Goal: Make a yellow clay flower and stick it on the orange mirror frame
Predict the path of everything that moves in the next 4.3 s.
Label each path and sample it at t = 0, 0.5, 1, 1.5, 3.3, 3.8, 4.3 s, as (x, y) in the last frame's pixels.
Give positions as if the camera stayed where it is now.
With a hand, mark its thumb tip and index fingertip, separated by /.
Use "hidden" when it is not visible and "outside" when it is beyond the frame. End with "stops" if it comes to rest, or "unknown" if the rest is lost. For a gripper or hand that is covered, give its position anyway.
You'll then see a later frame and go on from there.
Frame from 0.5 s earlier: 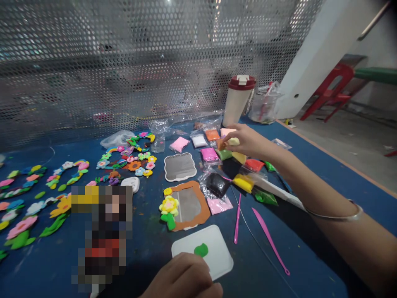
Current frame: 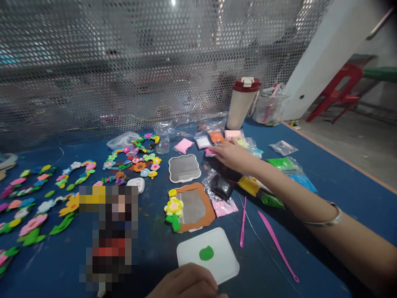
opened clear bag of pink clay: (224, 206) (224, 206) (224, 206) (224, 206) hidden hidden (213, 253)
black clay bag: (221, 186) (221, 186) (218, 185) (237, 165) stops
right hand: (215, 158)/(207, 153) (181, 150)/(177, 145) (222, 197)/(215, 180) (219, 187)/(212, 184) unknown

